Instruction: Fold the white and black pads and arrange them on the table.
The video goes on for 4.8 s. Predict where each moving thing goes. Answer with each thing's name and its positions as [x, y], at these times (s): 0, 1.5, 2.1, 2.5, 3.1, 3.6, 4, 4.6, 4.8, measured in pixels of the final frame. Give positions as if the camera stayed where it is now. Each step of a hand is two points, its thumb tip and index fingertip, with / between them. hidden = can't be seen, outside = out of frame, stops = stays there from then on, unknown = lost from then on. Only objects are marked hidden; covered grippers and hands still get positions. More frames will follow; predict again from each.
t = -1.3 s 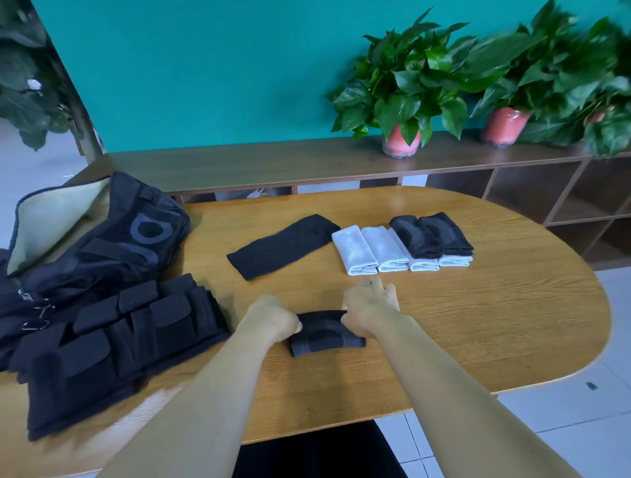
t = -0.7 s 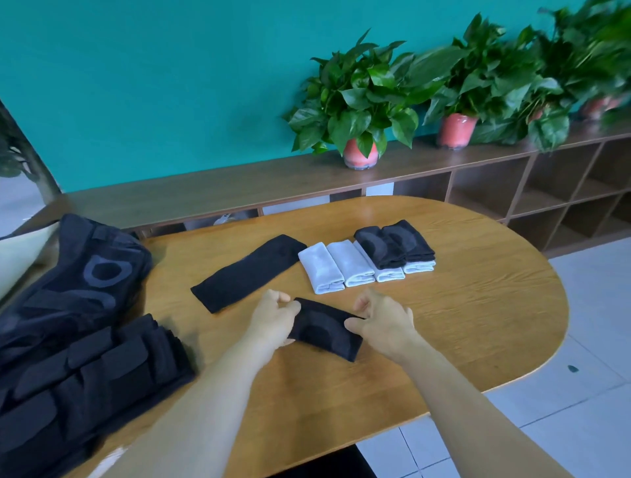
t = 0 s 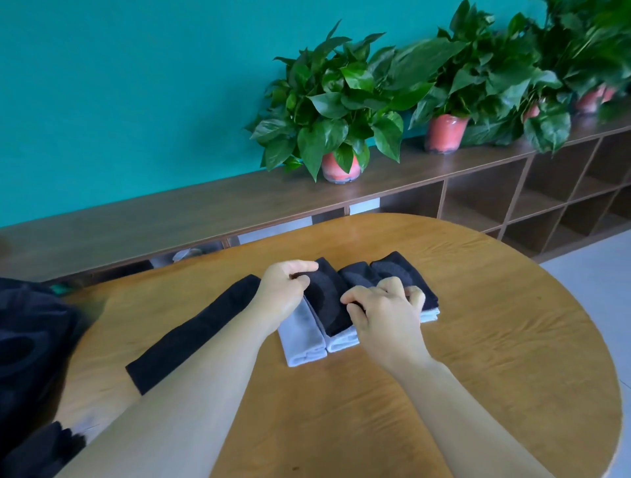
black knee pad with gray ring: [192, 332] [232, 316] [210, 341] [213, 386] [218, 446] [224, 473] outside [243, 472] [245, 465]
left hand: [302, 277]/[319, 262] [189, 337]/[213, 308] [151, 376]/[182, 373] [174, 449]/[212, 404] outside/[217, 424] outside outside/[194, 434] [214, 447]/[196, 387] [221, 435]/[194, 386]
right hand: [358, 304]/[347, 306] [272, 342]/[276, 323] [231, 341]/[238, 326] [247, 376]/[244, 348] [227, 470]/[226, 410] outside/[265, 437] [280, 444]/[276, 419] [242, 426]/[255, 365] [248, 422]/[262, 366]

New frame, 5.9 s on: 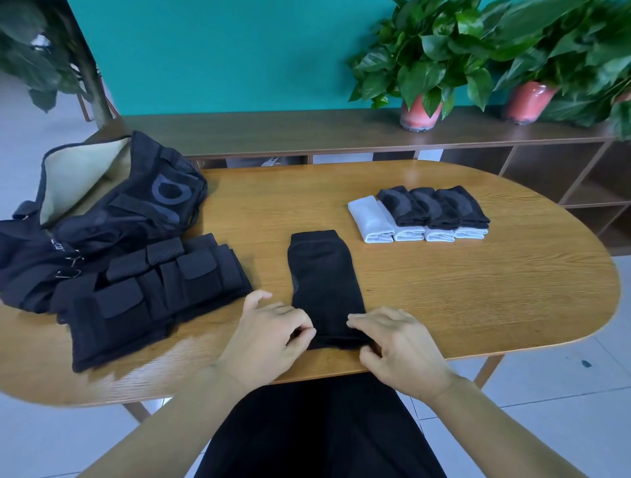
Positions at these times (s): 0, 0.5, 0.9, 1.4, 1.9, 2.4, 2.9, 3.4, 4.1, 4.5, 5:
black knee pad with gray ring: [325, 288] [324, 277] [323, 273] [323, 268] [330, 271] [334, 277] [324, 265] [339, 277] [328, 276] [333, 278] [338, 292]
left hand: [316, 325]/[308, 336] [307, 286]/[290, 312] [310, 287]/[293, 292] [324, 317]/[325, 288] [316, 303]/[305, 294] [307, 303]/[304, 289] [343, 295]/[332, 286] [326, 282]/[330, 259] [359, 314]/[354, 307] [330, 297]/[329, 301] [327, 317]/[322, 310]
right hand: [365, 346]/[348, 327] [349, 287]/[358, 303] [348, 283]/[359, 288] [339, 320]/[333, 292] [334, 337]/[333, 299] [326, 339]/[319, 310] [359, 260]/[337, 246] [369, 300]/[368, 293] [369, 271]/[355, 266] [374, 292]/[366, 291] [366, 320]/[366, 309]

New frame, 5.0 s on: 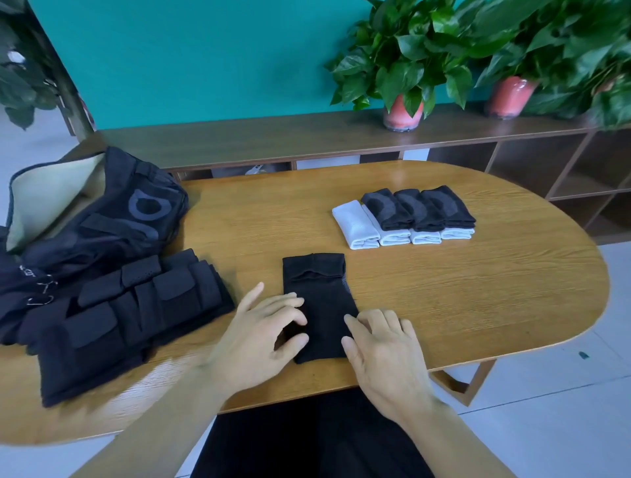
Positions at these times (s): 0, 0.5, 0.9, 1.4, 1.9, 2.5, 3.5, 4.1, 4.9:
black knee pad with gray ring: [320, 306] [316, 322] [317, 320] [314, 309] [315, 313] [312, 306] [312, 310] [314, 290] [315, 294]
left hand: [308, 334]/[305, 326] [326, 398]/[318, 362] [300, 334]/[288, 353] [298, 310]/[285, 300] [288, 316]/[279, 307] [305, 356]/[303, 322] [303, 345]/[314, 315] [291, 275]/[272, 286] [269, 273]/[269, 282]
right hand: [350, 335]/[351, 322] [365, 389]/[339, 339] [350, 337]/[346, 333] [349, 316]/[348, 317] [348, 323]/[347, 308] [323, 362]/[327, 323] [338, 333]/[319, 318] [337, 273]/[354, 282] [350, 267]/[351, 278]

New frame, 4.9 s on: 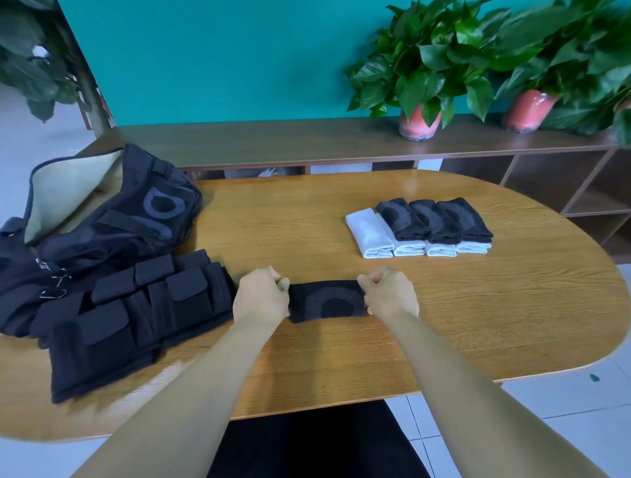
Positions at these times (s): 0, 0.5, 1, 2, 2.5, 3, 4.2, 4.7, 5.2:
black knee pad with gray ring: [327, 301] [326, 298] [326, 315] [354, 297] [371, 218] [374, 216] [365, 199] stops
left hand: [281, 277]/[280, 286] [312, 300]/[315, 279] [294, 300]/[295, 306] [332, 269]/[320, 264] [353, 212]/[365, 195] [364, 195]/[372, 190] [390, 229]/[396, 196] [355, 245]/[348, 201] [116, 291]/[84, 256]
right hand: [363, 275]/[364, 286] [335, 317]/[333, 280] [354, 298]/[346, 305] [387, 298]/[384, 294] [400, 223]/[393, 218] [411, 206]/[417, 201] [401, 218]/[422, 200] [360, 233]/[385, 215] [191, 265]/[222, 234]

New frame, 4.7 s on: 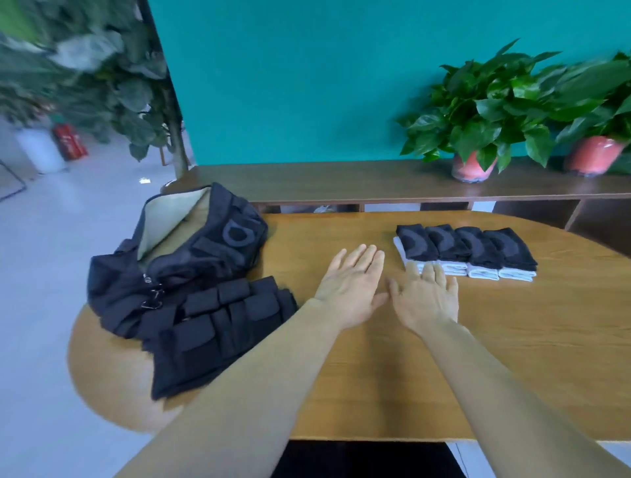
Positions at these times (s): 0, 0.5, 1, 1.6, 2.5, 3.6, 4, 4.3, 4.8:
bunch of wide black folded wraps: [223, 335] [223, 335] [219, 341] [277, 340] [403, 322] [430, 294] [462, 289] stops
bunch of narrow black folded straps: [209, 300] [209, 300] [209, 300] [209, 300] [209, 300] [209, 300] [209, 300] [209, 300] [187, 319]
left hand: [386, 287]/[380, 245] [171, 319]/[147, 287] [159, 355]/[98, 341] [228, 352]/[185, 333] [380, 311]/[355, 290] [417, 265]/[392, 245] [356, 273]/[341, 259] [230, 280]/[223, 271] [155, 308]/[121, 316]
right hand: [391, 276]/[414, 259] [236, 299]/[263, 271] [240, 329]/[276, 297] [306, 337]/[329, 316] [453, 324]/[478, 316] [472, 280]/[516, 265] [370, 282]/[394, 253] [269, 282]/[298, 255] [189, 296]/[223, 274]

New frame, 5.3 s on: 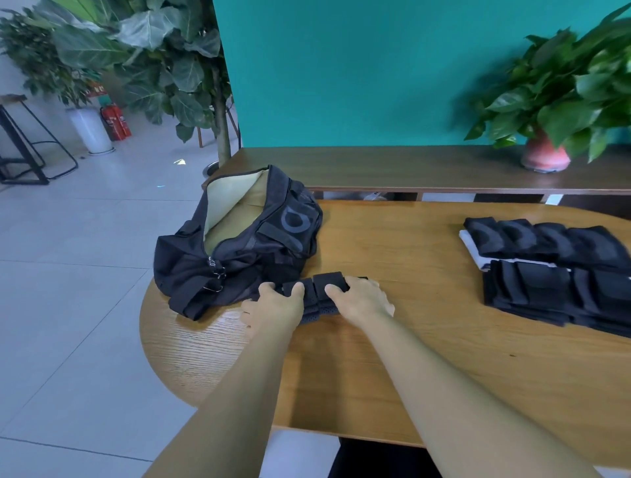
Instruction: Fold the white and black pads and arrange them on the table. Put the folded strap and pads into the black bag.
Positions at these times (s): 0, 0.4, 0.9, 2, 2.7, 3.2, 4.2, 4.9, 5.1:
bunch of narrow black folded straps: [311, 297] [396, 309] [502, 333] [542, 335] [580, 354] stops
black duffel bag: [240, 239] [240, 239] [240, 239] [240, 239] [240, 239] [240, 239] [315, 268] [364, 304] [358, 298]
left hand: [297, 281]/[270, 284] [390, 292]/[359, 291] [512, 318]/[467, 305] [566, 314]/[515, 300] [510, 285]/[464, 271] [289, 228]/[277, 205] [294, 269]/[292, 230] [356, 239]/[357, 200] [338, 240]/[350, 224]
right hand: [331, 283]/[343, 281] [429, 303]/[443, 296] [563, 339]/[578, 332] [626, 336]/outside [548, 310]/[548, 306] [322, 244]/[329, 209] [373, 291]/[358, 268] [392, 253]/[395, 215] [383, 272]/[389, 225]

